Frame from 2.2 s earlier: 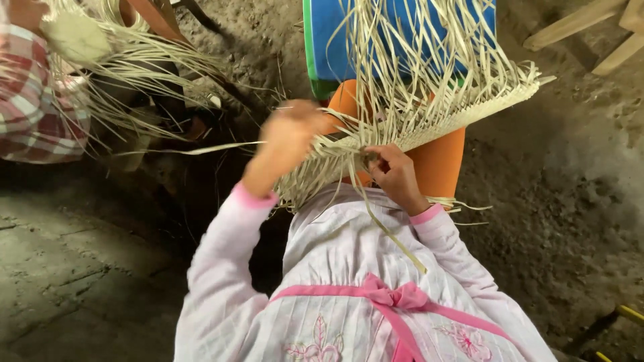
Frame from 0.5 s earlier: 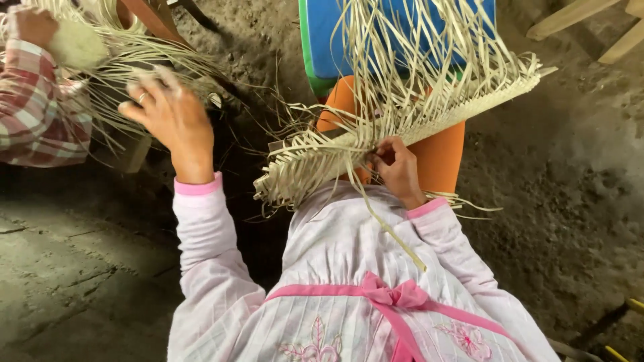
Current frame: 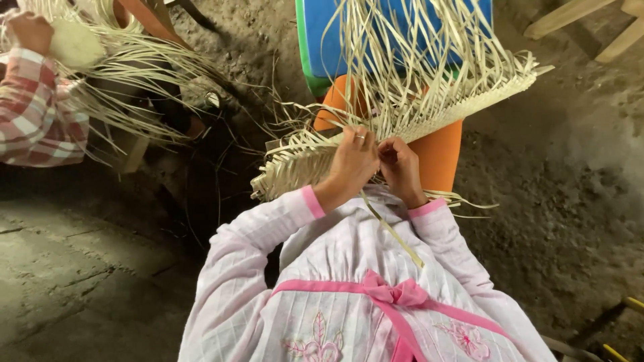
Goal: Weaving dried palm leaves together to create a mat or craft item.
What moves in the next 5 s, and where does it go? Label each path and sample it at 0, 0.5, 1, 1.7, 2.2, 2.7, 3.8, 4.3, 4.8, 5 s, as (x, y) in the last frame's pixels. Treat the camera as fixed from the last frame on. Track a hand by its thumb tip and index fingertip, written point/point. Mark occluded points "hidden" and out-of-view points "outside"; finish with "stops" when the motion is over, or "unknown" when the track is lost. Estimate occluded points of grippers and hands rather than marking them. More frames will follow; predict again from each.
left hand: (371, 158)/(368, 147) (365, 162)/(361, 155) (43, 31)/outside (352, 145)/(338, 147) (347, 143)/(337, 147) (322, 145)/(334, 151) (344, 132)/(331, 140) (334, 139)/(332, 140) (341, 140)/(335, 145) (341, 144)/(337, 147)
right hand: (378, 155)/(379, 151) (372, 156)/(370, 154) (369, 153)/(368, 150) (377, 141)/(371, 139) (363, 125)/(360, 131) outside (349, 135)/(348, 133) (346, 141)/(348, 140) (342, 159)/(341, 161) (386, 130)/(387, 127)

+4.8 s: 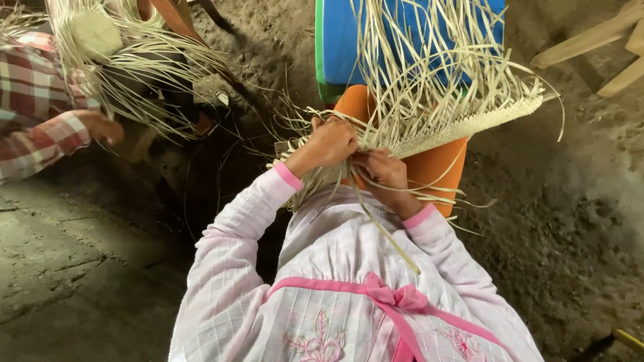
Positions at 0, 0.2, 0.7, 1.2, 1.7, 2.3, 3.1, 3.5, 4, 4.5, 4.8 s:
left hand: (352, 145)/(345, 150) (352, 150)/(348, 152) (360, 147)/(350, 152) (352, 155)/(348, 160) (354, 151)/(349, 156) (358, 147)/(344, 158) (362, 148)/(349, 154) (362, 149)/(346, 153) (359, 156)/(348, 157) (358, 152)/(347, 156) (366, 151)/(351, 155)
right hand: (354, 163)/(353, 165) (399, 138)/(401, 136) (355, 159)/(356, 165) (383, 137)/(382, 145) (368, 141)/(372, 144) (360, 164)/(365, 165) (361, 163)/(364, 167) (363, 164)/(362, 167) (378, 149)/(380, 149) (370, 160)/(373, 160) (359, 170)/(364, 172)

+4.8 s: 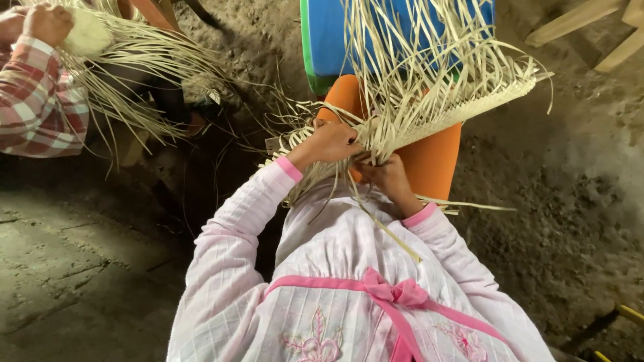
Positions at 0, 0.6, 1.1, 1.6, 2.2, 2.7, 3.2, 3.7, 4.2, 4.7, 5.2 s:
partly woven palm leaf mat with loose strands: (401, 119) (401, 118) (401, 118) (400, 117) (398, 117) (399, 119) (400, 118) (399, 116) (400, 117) (395, 118) (381, 118)
left hand: (358, 144)/(342, 150) (357, 146)/(345, 147) (360, 143)/(346, 149) (356, 150)/(345, 150) (356, 145)/(344, 149) (356, 148)/(349, 147) (360, 146)/(349, 149) (358, 153)/(349, 155) (357, 148)/(349, 149) (368, 150)/(357, 154) (358, 134)/(359, 146)
right hand: (352, 165)/(357, 166) (375, 152)/(384, 146) (353, 161)/(355, 164) (384, 125)/(393, 136) (370, 151)/(378, 153) (370, 146)/(380, 144) (362, 159)/(362, 163) (388, 135)/(394, 142) (376, 137)/(380, 141) (364, 165)/(368, 162) (598, 188)/(597, 185)

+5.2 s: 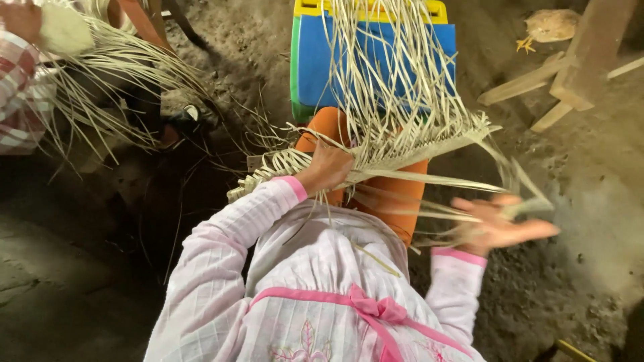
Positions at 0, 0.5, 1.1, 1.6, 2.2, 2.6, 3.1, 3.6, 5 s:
left hand: (342, 164)/(342, 175) (345, 159)/(343, 169) (410, 116)/(398, 124) (367, 47)/(362, 7) (330, 159)/(327, 159) (325, 157)/(323, 156) (304, 112)/(295, 112) (358, 167)/(356, 173) (359, 187)/(360, 178)
right hand: (543, 224)/(541, 224) (544, 263)/(545, 287) (352, 189)/(351, 180) (360, 179)/(359, 176) (360, 175)/(356, 169) (361, 176)/(353, 171) (350, 181)/(348, 178) (379, 170)/(377, 176) (362, 182)/(364, 170)

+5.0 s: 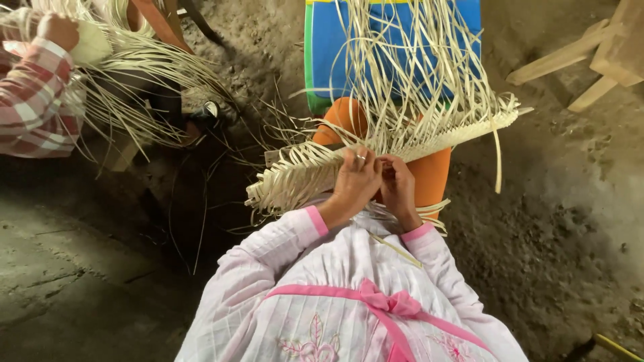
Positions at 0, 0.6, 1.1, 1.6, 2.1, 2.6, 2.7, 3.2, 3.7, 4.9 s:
left hand: (372, 175)/(373, 165) (297, 131)/(294, 135) (316, 133)/(323, 140) (378, 170)/(371, 160) (366, 163)/(359, 158) (355, 159)/(345, 158) (349, 154)/(338, 160) (341, 151)/(338, 155) (339, 150)/(331, 156) (357, 157)/(342, 163)
right hand: (376, 170)/(377, 158) (372, 165)/(368, 167) (377, 163)/(377, 165) (366, 165)/(370, 165) (376, 162)/(379, 158) (366, 164)/(366, 156) (367, 162)/(366, 155) (356, 147)/(352, 150) (352, 154)/(353, 151) (349, 166)/(351, 170)

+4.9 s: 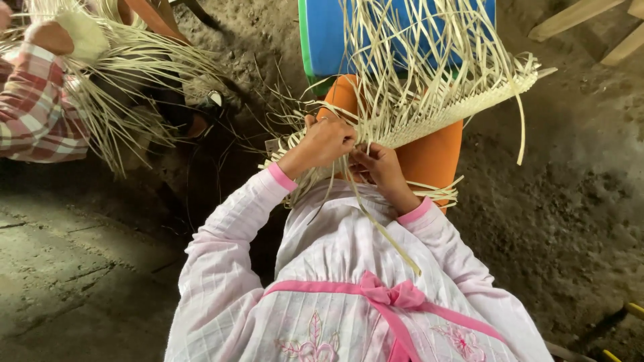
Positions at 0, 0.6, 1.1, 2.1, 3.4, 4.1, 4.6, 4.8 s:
left hand: (358, 140)/(342, 148) (344, 148)/(341, 151) (351, 145)/(343, 149) (351, 137)/(344, 141) (356, 145)/(344, 149) (358, 143)/(347, 148) (362, 143)/(348, 150) (363, 145)/(348, 151)
right hand: (351, 150)/(354, 153) (383, 119)/(386, 125) (356, 134)/(364, 141) (367, 142)/(369, 143) (363, 142)/(368, 150) (358, 158)/(365, 164) (358, 159)/(358, 168) (362, 157)/(364, 165)

